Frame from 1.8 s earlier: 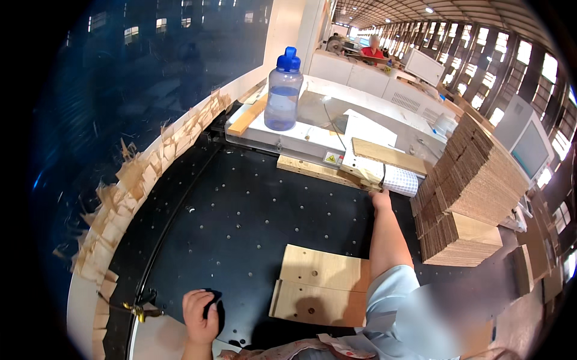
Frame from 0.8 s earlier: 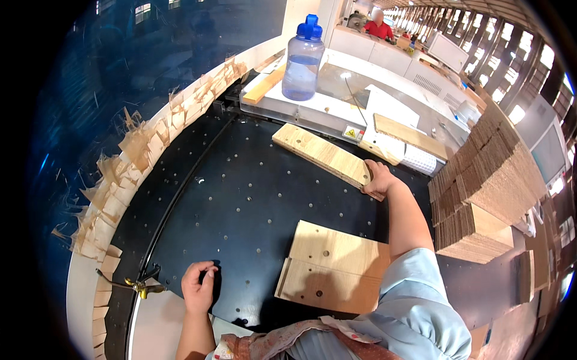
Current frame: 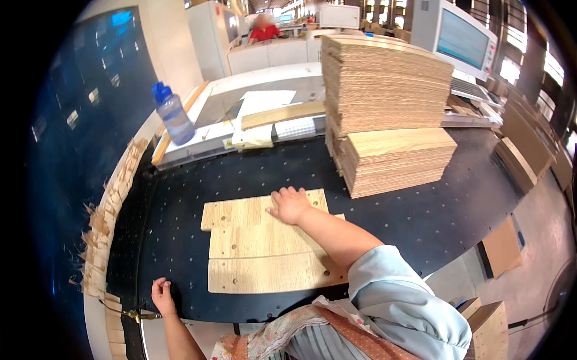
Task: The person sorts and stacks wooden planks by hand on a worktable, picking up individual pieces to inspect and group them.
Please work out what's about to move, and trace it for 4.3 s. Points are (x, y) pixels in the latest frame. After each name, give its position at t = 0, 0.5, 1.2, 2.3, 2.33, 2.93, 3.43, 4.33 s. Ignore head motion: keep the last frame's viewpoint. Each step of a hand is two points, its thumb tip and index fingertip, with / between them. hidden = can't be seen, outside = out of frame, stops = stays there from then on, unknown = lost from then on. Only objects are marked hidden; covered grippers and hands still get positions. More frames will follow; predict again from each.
drilled wooden planks: (263, 211) (299, 215) stops
plain wooden plank: (401, 141) (401, 141) (397, 144) (218, 191) (216, 197) (201, 210) (242, 194) (251, 203)
plain wooden plank: hidden hidden (390, 154) (185, 175) (183, 179) (170, 209) (178, 220) (181, 219)
left hand: (167, 282)/(166, 279) (178, 258)/(176, 251) (335, 169)/(339, 137) (202, 262)/(213, 233) (194, 261)/(209, 232) (178, 242)/(206, 224) (172, 247)/(201, 224) (171, 239)/(196, 220)
right hand: (271, 209)/(279, 198) (413, 148)/(426, 135) (437, 149)/(451, 143) (231, 225)/(237, 197) (228, 227)/(233, 200) (221, 229)/(219, 207) (264, 224)/(263, 202) (269, 217)/(264, 205)

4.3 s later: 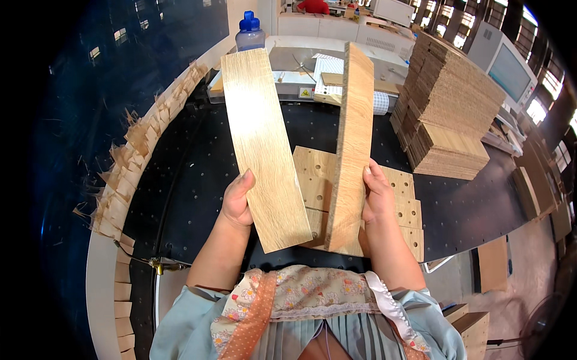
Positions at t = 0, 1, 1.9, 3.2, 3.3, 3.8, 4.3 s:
plain wooden plank: (353, 148) (299, 235) (370, 221) (485, 220) stops
plain wooden plank: (263, 151) (337, 146) (482, 236) hidden hidden hidden hidden
plain wooden plank: (455, 143) (455, 143) (455, 143) (455, 143) (455, 143) (440, 138) (462, 135)
left hand: (249, 171)/(275, 157) (316, 178)/(339, 169) (343, 208)/(351, 186) (336, 214)/(345, 188) (342, 215)/(349, 190) (341, 209)/(347, 187) (351, 181)/(357, 151)
right hand: (365, 167)/(358, 155) (343, 237)/(342, 218) (439, 283)/(445, 276) (484, 223)/(487, 219) (468, 195)/(478, 188) (411, 140)/(414, 136) (479, 146)/(487, 151)

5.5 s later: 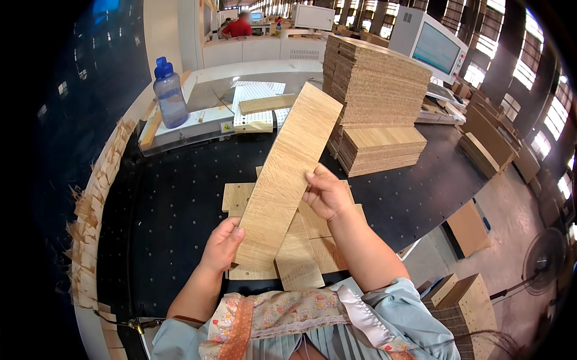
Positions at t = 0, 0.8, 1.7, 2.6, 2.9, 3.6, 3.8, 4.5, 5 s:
plain wooden plank: (296, 252) (296, 252) (282, 222) (282, 183) (269, 190) (266, 189) (262, 186) (210, 202) (194, 211)
plain wooden plank: (287, 175) (274, 191) (201, 206) (223, 196) (227, 193) (233, 190) (228, 188) (179, 242) (192, 245)
left hand: (241, 229)/(250, 222) (234, 223)/(256, 215) (190, 231)/(217, 209) (215, 230)/(237, 204) (222, 235)/(238, 202) (243, 245)/(250, 207) (248, 244)/(254, 209) (217, 228)/(243, 212) (226, 236)/(223, 205)
right hand: (307, 172)/(300, 161) (292, 184)/(285, 172) (283, 244)/(289, 213) (294, 205)/(288, 184) (283, 210)/(276, 190) (278, 213)/(273, 191) (275, 212)/(271, 188) (245, 254)/(228, 233) (254, 245)/(229, 201)

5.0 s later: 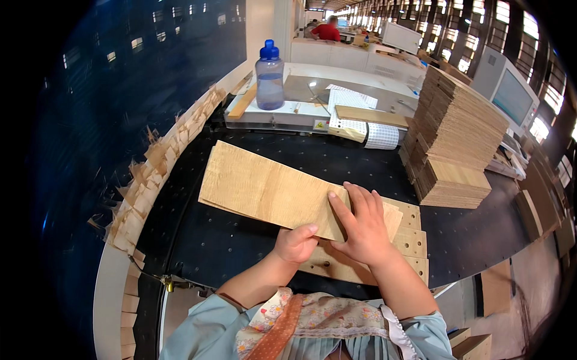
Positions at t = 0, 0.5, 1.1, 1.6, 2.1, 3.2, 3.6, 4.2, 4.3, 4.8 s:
plain wooden plank: (293, 193) (270, 198) (296, 191) (252, 208) (264, 191) (249, 127) (245, 127) (249, 123) (248, 123) (244, 123)
plain wooden plank: (279, 224) (268, 227) (225, 203) (206, 201) (256, 208) (250, 135) (245, 135) (250, 130) (250, 130) (245, 129)
left hand: (312, 226)/(315, 196) (315, 240)/(316, 211) (304, 249)/(307, 196) (301, 251)/(306, 194) (306, 224)/(324, 183) (248, 147)/(246, 144) (258, 139)/(247, 142) (261, 133)/(258, 133) (268, 134)/(262, 133) (261, 133)/(254, 134)
right hand: (333, 241)/(331, 194) (332, 238)/(332, 200) (346, 251)/(360, 199) (327, 254)/(323, 208) (334, 223)/(322, 188) unknown

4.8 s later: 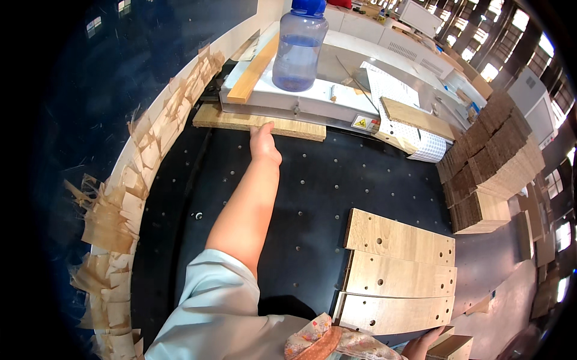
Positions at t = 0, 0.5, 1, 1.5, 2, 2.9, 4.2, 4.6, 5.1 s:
plain wooden plank: (259, 121) (269, 124) (268, 123) (275, 136) stops
plain wooden plank: (259, 130) (267, 132) (265, 131) (274, 141) (274, 141) (274, 141) hidden hidden hidden
left hand: (272, 123)/(260, 119) (268, 116)/(263, 119) (263, 106)/(260, 111) (267, 115)/(261, 115) (339, 253)/(349, 219) (393, 242)/(398, 212) (372, 167)/(360, 162) (377, 167)/(365, 160) (381, 170)/(370, 164)
right hand: (448, 320)/(442, 309) (445, 319)/(441, 307) (444, 318)/(440, 307) (435, 314)/(432, 301) (443, 323)/(454, 315) (400, 318)/(401, 300) (376, 309)/(367, 297) (378, 321)/(375, 308) (386, 337)/(392, 318)

